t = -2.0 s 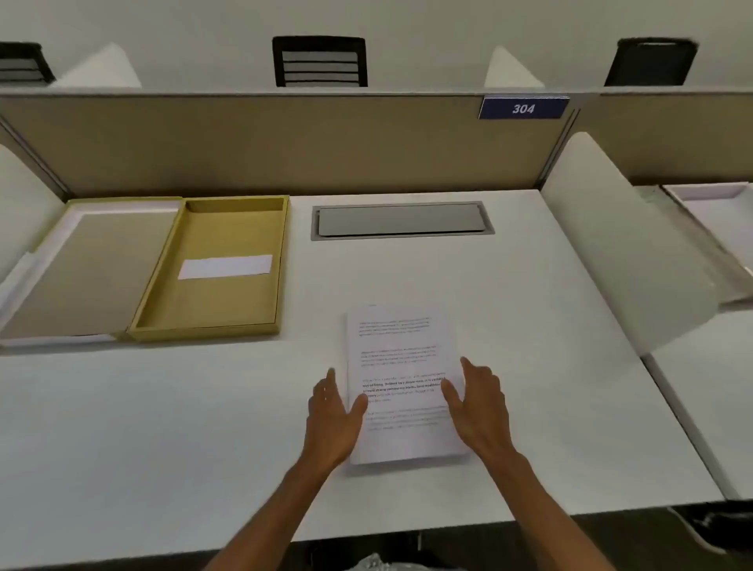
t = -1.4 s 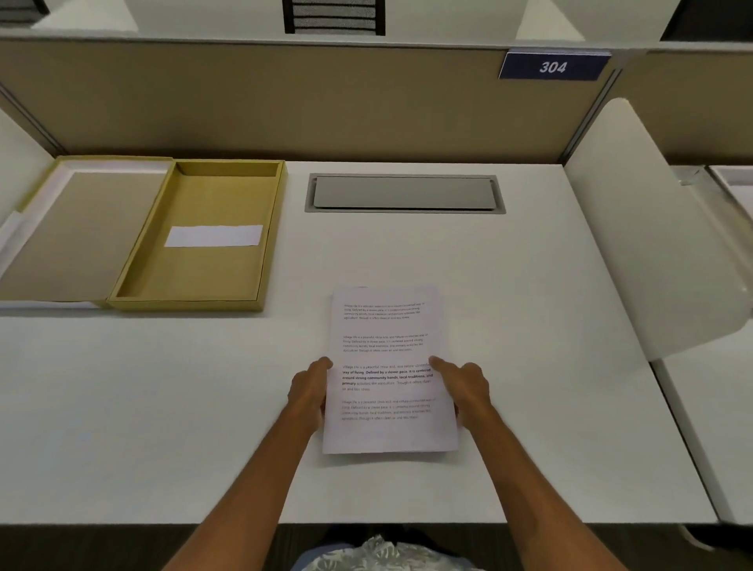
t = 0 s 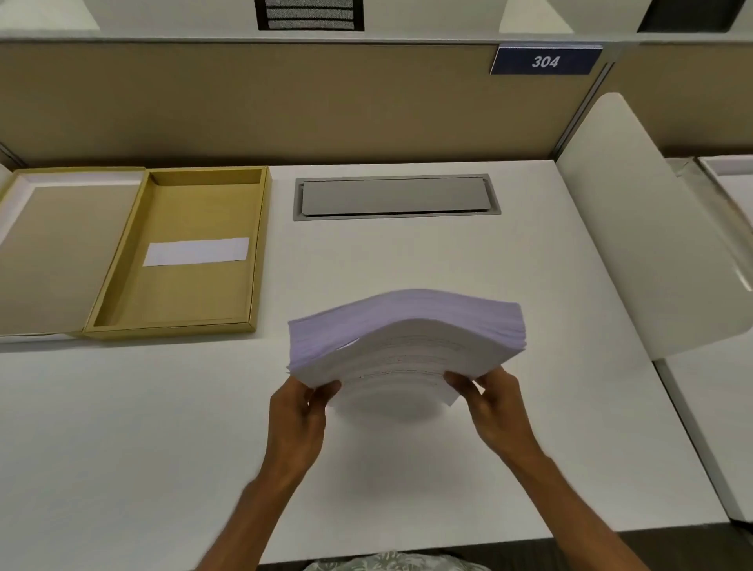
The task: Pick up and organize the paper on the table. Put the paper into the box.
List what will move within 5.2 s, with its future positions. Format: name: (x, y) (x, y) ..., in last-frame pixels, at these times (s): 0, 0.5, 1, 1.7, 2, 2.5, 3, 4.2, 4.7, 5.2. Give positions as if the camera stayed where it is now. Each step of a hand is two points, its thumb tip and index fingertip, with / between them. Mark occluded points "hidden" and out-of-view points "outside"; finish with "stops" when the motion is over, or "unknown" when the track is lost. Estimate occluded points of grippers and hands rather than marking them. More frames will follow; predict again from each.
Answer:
stack of printed white paper: (404, 348) (400, 356) (394, 337) (399, 339) (398, 339) (398, 339) (395, 356) (201, 294) (163, 224) (192, 242)
left hand: (329, 383)/(332, 364) (326, 387)/(329, 360) (350, 355)/(309, 299) (321, 307)/(322, 305) (313, 310)/(324, 314) (307, 313)/(323, 308) (333, 383)/(332, 365) (141, 277)/(134, 278) (121, 204)/(114, 210) (154, 228)/(145, 232)
right hand: (449, 375)/(447, 361) (446, 376)/(442, 361) (451, 354)/(474, 309) (474, 320)/(485, 285) (478, 308)/(459, 314) (460, 346)/(462, 317) (453, 365)/(456, 337) (255, 260)/(260, 254) (211, 200)/(209, 201) (227, 217)/(240, 219)

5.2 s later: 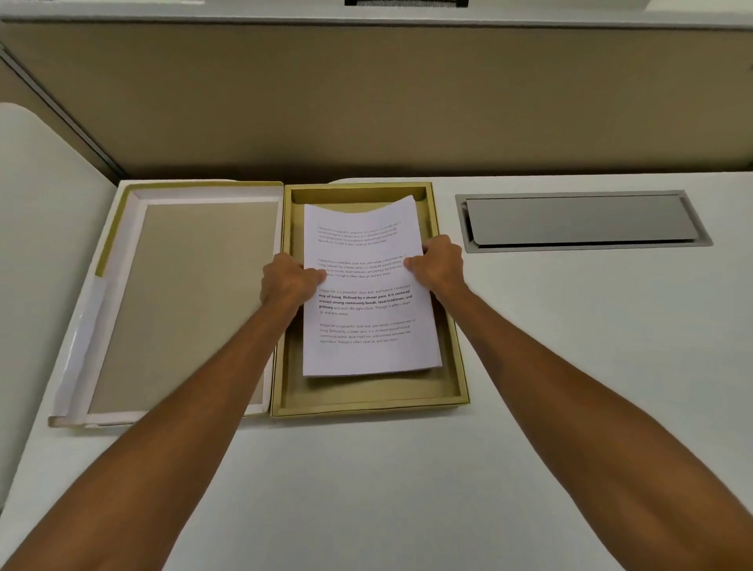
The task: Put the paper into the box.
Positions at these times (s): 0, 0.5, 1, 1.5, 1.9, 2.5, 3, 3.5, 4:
left hand: (324, 272)/(308, 275) (329, 274)/(308, 270) (334, 272)/(319, 272) (358, 316)/(320, 273) (351, 379)/(315, 308) (365, 378)/(311, 300) (344, 275)/(316, 265) (344, 265)/(313, 259) (331, 265)/(314, 259)
right hand: (407, 257)/(416, 257) (407, 266)/(419, 268) (398, 266)/(403, 275) (393, 245)/(399, 246) (350, 231)/(361, 213) (341, 225)/(361, 209) (411, 260)/(425, 247) (396, 277)/(402, 287) (401, 270)/(407, 279)

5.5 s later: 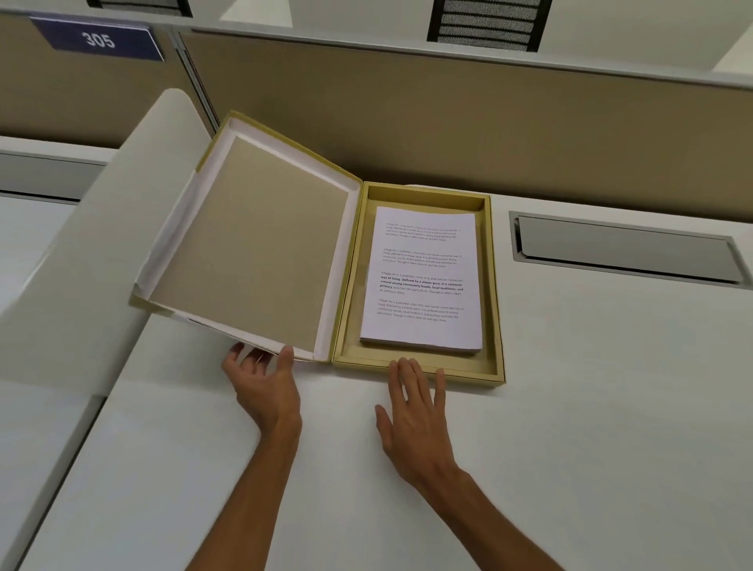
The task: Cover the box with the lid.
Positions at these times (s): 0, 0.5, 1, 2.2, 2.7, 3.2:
yellow hinged box lid: (253, 239) (366, 214) (414, 271) (422, 278) (424, 278) (418, 284)
left hand: (291, 350)/(250, 344) (352, 352)/(319, 329) (376, 381)/(368, 345) (382, 399)/(381, 364) (386, 338)/(378, 320) (381, 264)/(373, 236)
right hand: (376, 408)/(395, 367) (373, 409)/(392, 370) (405, 400)/(413, 366) (498, 365)/(499, 369) (490, 338)/(512, 317) (479, 263)/(482, 242)

